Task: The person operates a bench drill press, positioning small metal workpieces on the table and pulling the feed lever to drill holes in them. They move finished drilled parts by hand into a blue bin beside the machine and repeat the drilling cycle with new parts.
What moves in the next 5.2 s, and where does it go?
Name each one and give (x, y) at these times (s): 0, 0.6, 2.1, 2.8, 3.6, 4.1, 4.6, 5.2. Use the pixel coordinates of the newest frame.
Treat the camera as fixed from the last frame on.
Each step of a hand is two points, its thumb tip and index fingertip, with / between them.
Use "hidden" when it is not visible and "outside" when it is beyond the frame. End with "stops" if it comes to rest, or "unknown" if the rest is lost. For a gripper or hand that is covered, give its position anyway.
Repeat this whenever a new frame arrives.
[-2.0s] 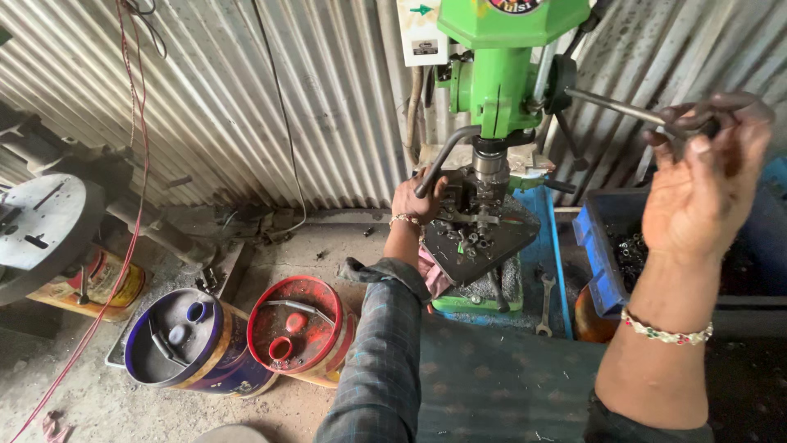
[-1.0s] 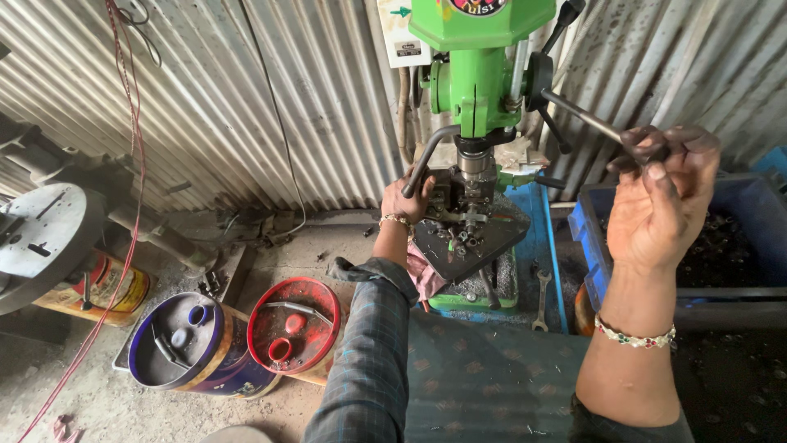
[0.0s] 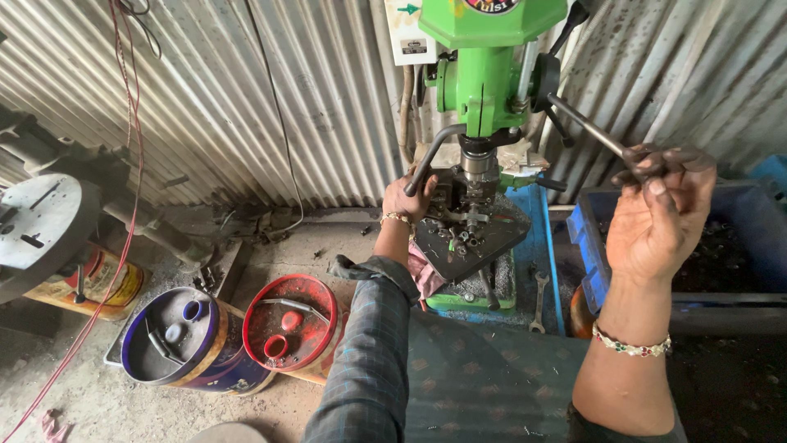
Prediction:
drill press feed lever: (598, 133) (642, 52) (642, 52) (642, 52) (642, 52) (635, 101) (615, 113) (608, 122)
small metal workpiece: hidden hidden (485, 240) (489, 210) hidden hidden hidden hidden
left hand: (436, 178)/(424, 171) (427, 191)/(398, 185) (446, 201)/(417, 196) (451, 196)/(414, 179) (450, 180)/(436, 169) (449, 179)/(434, 171) (444, 179)/(428, 172) (441, 180)/(431, 166)
right hand: (655, 182)/(672, 164) (580, 205)/(592, 191) (477, 248)/(487, 230) (486, 204)/(489, 197) (708, 157)/(716, 145) (725, 122)/(707, 110) (684, 148)/(677, 145) (668, 159)/(663, 157)

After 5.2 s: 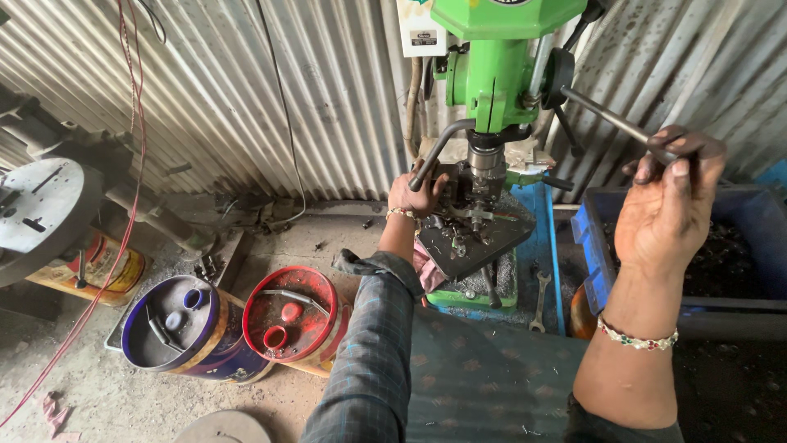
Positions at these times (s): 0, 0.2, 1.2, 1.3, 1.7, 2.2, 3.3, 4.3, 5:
drill press feed lever: (619, 122) (615, 123) (621, 129) (623, 129) (633, 106) (665, 49) (665, 49) (665, 49) (636, 107)
left hand: (446, 175)/(435, 161) (445, 175)/(434, 162) (452, 173)/(433, 167) (452, 173)/(434, 167) (448, 170)/(429, 151) (447, 191)/(414, 178) (451, 191)/(426, 192) (456, 178)/(437, 158) (456, 180)/(433, 162)
right hand: (679, 161)/(674, 159) (674, 164)/(672, 163) (677, 178)/(677, 177) (679, 181)/(679, 179) (638, 206)/(663, 176) (492, 206)/(495, 204) (507, 213)/(505, 202) (677, 186)/(703, 198) (738, 122)/(710, 139)

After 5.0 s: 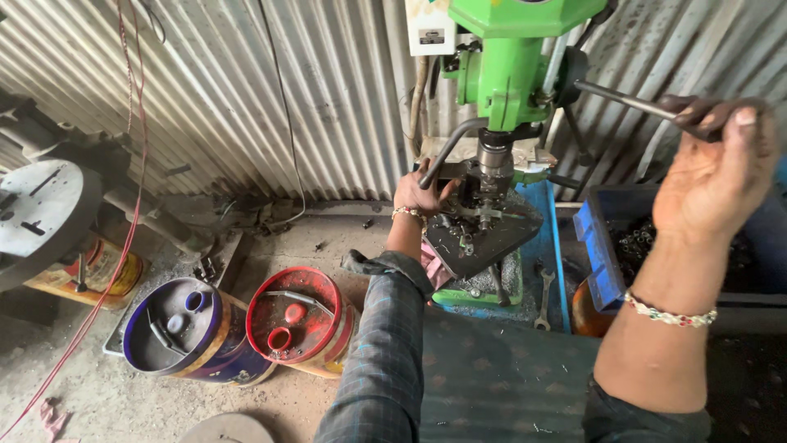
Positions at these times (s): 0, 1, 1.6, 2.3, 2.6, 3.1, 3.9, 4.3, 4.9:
drill press feed lever: (642, 105) (623, 116) (619, 122) (664, 47) stops
small metal workpiece: hidden hidden hidden hidden hidden hidden (503, 216) (494, 203) hidden
left hand: (460, 179)/(436, 161) (457, 180)/(433, 165) (456, 181)/(432, 167) (455, 174)/(433, 151) (444, 191)/(410, 182) (449, 194)/(416, 184) (449, 189)/(426, 164) (458, 185)/(432, 154) (462, 179)/(437, 158)
right hand: (747, 119)/(718, 136) (724, 152)/(693, 172) (718, 161)/(684, 176) (664, 200)/(668, 185) (520, 205)/(524, 191) (586, 225)/(596, 219) (502, 213)/(508, 198) (489, 198)/(495, 187) (741, 109)/(735, 93)

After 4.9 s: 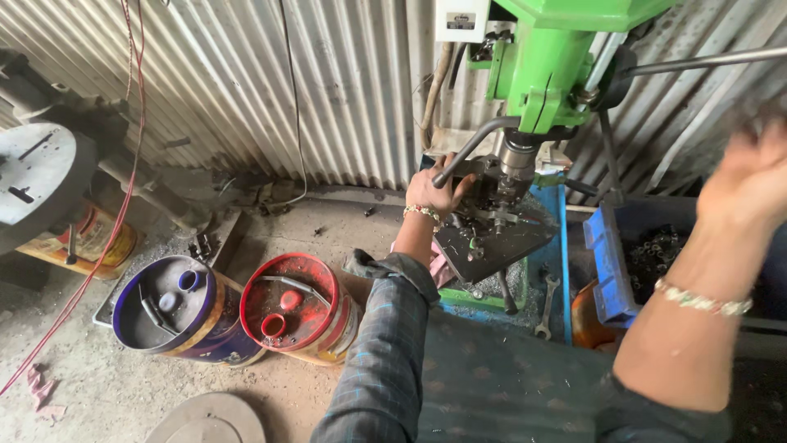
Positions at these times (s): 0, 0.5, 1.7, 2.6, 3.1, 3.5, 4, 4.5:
drill press feed lever: (711, 60) (686, 114) (662, 130) (654, 136) (660, 153) (715, 55) stops
left hand: (473, 176)/(449, 152) (470, 176)/(450, 154) (467, 175)/(446, 157) (467, 176)/(447, 158) (469, 171)/(447, 144) (460, 191)/(420, 182) stops
right hand: (784, 127)/(779, 110) outside/(759, 156) (750, 175)/(721, 178) (739, 190)/(709, 191) (713, 219)/(704, 203) (522, 207)/(532, 187) (509, 218)/(514, 209) (598, 246)/(602, 231)

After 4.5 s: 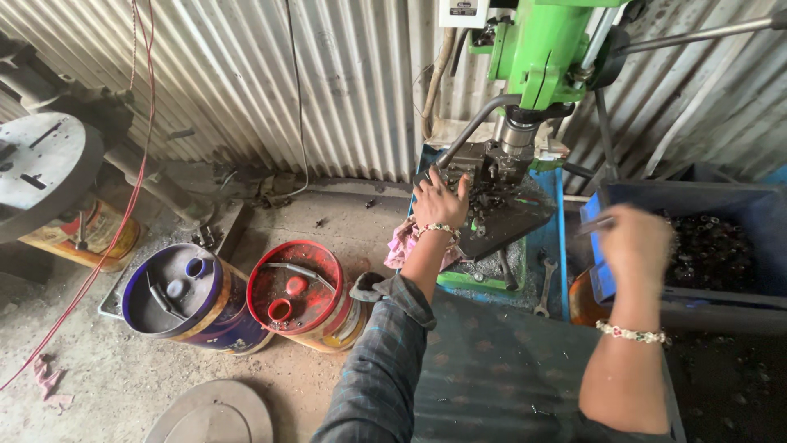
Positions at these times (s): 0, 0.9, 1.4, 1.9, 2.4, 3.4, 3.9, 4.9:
drill press feed lever: (701, 33) (701, 33) (701, 33) (701, 33) (701, 33) (668, 106) (659, 110) (647, 130)
left hand: (467, 176)/(427, 167) (472, 176)/(435, 153) (475, 173)/(434, 146) (464, 167)/(427, 137) (484, 168)/(461, 141) (474, 167)/(452, 146) stops
right hand: (593, 227)/(598, 213) (516, 214)/(524, 201) (510, 192)/(511, 191) (547, 182)/(553, 178) outside (780, 146)/(750, 136) (772, 162)/(740, 147) (740, 179)/(715, 169)

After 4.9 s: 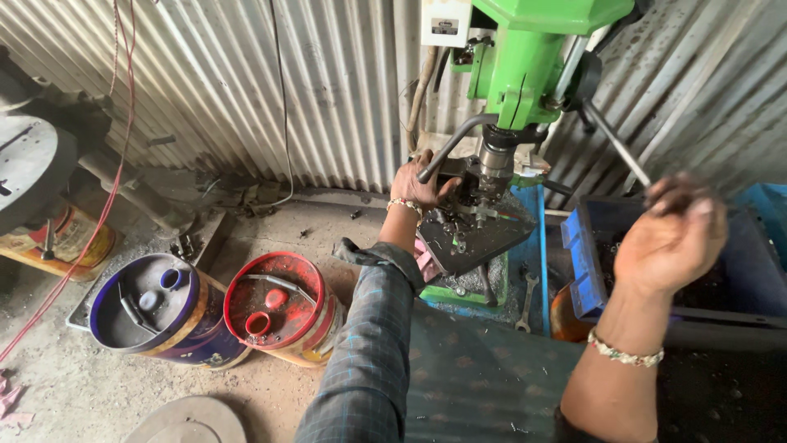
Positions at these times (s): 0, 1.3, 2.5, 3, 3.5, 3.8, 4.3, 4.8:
drill press feed lever: (622, 150) (666, 68) (666, 68) (666, 68) (671, 70) (650, 119) (631, 126) (621, 132)
left hand: (459, 180)/(439, 159) (443, 188)/(409, 178) (445, 191)/(411, 182) (444, 176)/(419, 149) (452, 176)/(436, 156) stops
right hand: (709, 201)/(686, 190) (493, 222)/(489, 208) (489, 196)/(485, 199) (552, 199)/(550, 201) (776, 79)/(755, 62) (758, 147)/(734, 137) (739, 168)/(709, 175) (723, 177)/(690, 193)

